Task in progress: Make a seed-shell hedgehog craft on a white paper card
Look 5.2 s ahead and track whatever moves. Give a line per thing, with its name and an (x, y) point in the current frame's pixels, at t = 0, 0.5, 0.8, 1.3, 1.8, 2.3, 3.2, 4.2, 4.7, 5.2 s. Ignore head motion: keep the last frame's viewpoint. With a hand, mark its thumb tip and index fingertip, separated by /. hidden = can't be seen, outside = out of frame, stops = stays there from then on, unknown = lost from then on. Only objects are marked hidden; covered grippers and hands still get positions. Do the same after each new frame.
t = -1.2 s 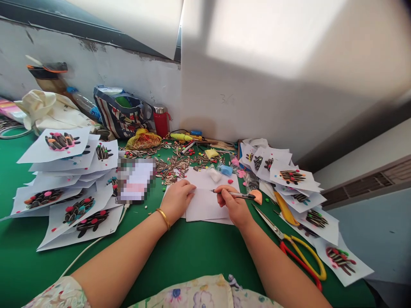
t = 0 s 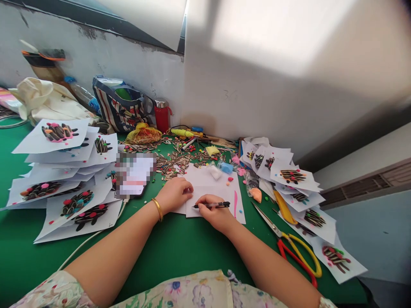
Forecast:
black pen: (213, 205) (218, 199) (224, 196) (213, 205) (211, 205) (213, 203) (213, 206) (214, 202) (217, 201) (218, 202)
left hand: (191, 194)/(191, 193) (195, 192)/(192, 194) (171, 165)/(170, 164) (192, 193)/(192, 194) stops
right hand: (200, 205)/(196, 207) (205, 197)/(203, 191) (213, 191)/(210, 187) (202, 204)/(200, 206) (201, 206)/(199, 208) (203, 202)/(201, 203) (203, 207)/(201, 209) (204, 201)/(202, 203) (207, 200)/(204, 202) (208, 203)/(206, 206)

